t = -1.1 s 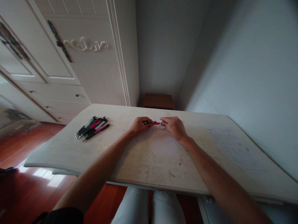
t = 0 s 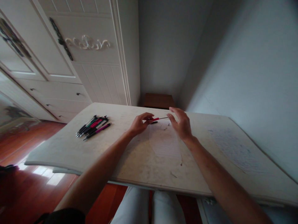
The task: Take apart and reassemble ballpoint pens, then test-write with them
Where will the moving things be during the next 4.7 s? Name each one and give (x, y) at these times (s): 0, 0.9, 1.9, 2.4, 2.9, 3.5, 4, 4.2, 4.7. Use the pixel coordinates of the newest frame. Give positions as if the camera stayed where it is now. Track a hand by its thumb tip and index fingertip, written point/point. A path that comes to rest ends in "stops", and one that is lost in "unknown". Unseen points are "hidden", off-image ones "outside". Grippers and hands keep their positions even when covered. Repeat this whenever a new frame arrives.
small metal pen spring: (165, 128) (165, 128) (165, 129) (168, 120) (166, 122) (162, 123) (162, 123) (162, 123) hidden
left hand: (153, 121)/(154, 116) (145, 119)/(151, 117) (147, 119)/(152, 118) (147, 120)/(152, 118) (148, 121)/(153, 120) (152, 123)/(157, 122) (152, 123)/(157, 122) (151, 122)/(156, 121) (147, 118)/(150, 118)
right hand: (168, 114)/(168, 108) (168, 123)/(168, 125) (167, 128)/(164, 128) (169, 121)/(167, 122) (169, 121)/(167, 122) (165, 123)/(163, 125) (165, 123)/(163, 124) (165, 122)/(163, 122) (167, 118)/(166, 114)

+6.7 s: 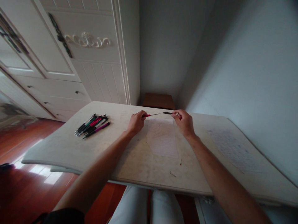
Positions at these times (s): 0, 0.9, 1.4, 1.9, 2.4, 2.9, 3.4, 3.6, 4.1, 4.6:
pink ballpoint pen barrel with refill: (147, 116) (147, 116) (148, 118) (151, 120) (151, 120) (151, 120) stops
black pen grip section: (168, 113) (166, 116) (164, 118) (160, 120) (159, 120) (159, 121) (159, 121) (159, 122) stops
left hand: (145, 118)/(148, 116) (145, 118)/(148, 118) (147, 119)/(150, 118) (150, 122)/(154, 121) (150, 122)/(154, 121) (151, 122)/(154, 121) (151, 122)/(154, 121) (151, 122)/(153, 122) (153, 124)/(155, 122) (153, 123)/(155, 121)
right hand: (173, 114)/(172, 115) (172, 115)/(170, 116) (169, 116)/(168, 118) (165, 119)/(164, 121) (164, 120)/(164, 121) (165, 120)/(164, 122) (164, 120)/(163, 122) (163, 121)/(163, 123) (164, 119)/(164, 123) (163, 119)/(167, 126)

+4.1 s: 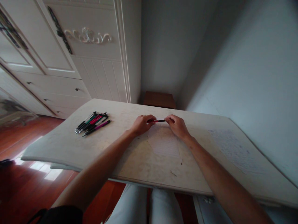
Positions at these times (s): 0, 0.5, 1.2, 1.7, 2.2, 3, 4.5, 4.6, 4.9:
left hand: (154, 123)/(156, 121) (154, 122)/(156, 120) (155, 122)/(157, 122) (155, 122)/(157, 121) (155, 123)/(157, 123) (155, 122)/(159, 123) (153, 117)/(152, 117) (154, 118)/(152, 114) (151, 114)/(150, 118)

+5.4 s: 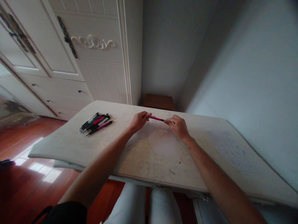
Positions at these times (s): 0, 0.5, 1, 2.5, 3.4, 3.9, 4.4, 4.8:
right hand: (165, 120)/(163, 122) (165, 120)/(163, 122) (165, 120)/(164, 122) (165, 120)/(163, 122) (162, 121)/(165, 130) (172, 111)/(168, 119) (170, 122)/(171, 117) (171, 117)/(173, 117)

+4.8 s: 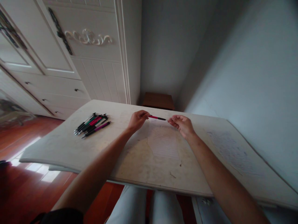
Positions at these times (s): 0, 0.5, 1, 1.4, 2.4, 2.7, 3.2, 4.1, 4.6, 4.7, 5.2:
right hand: (171, 117)/(173, 117) (169, 120)/(173, 116) (168, 121)/(168, 117) (167, 121)/(167, 117) (166, 121)/(166, 117) (167, 119)/(167, 116) (169, 117)/(169, 114) stops

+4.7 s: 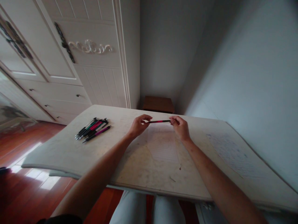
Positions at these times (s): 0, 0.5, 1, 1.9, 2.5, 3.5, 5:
pink ballpoint pen barrel with refill: (157, 121) (157, 121) (157, 122) (154, 119) (154, 119) (134, 121) (132, 123)
black pen grip section: (166, 121) (166, 121) (166, 123) (163, 122) (163, 123) (137, 128) (139, 129)
left hand: (148, 123)/(152, 119) (152, 121)/(151, 122) (153, 122)/(151, 120) (150, 118)/(148, 115) (149, 117)/(148, 115) (131, 110)/(131, 110) (128, 113)/(127, 114)
right hand: (171, 118)/(169, 118) (171, 118)/(170, 118) (169, 120)/(168, 120) (166, 120)/(167, 127) (166, 119)/(168, 130) (165, 122)/(164, 128) (161, 125)/(163, 132)

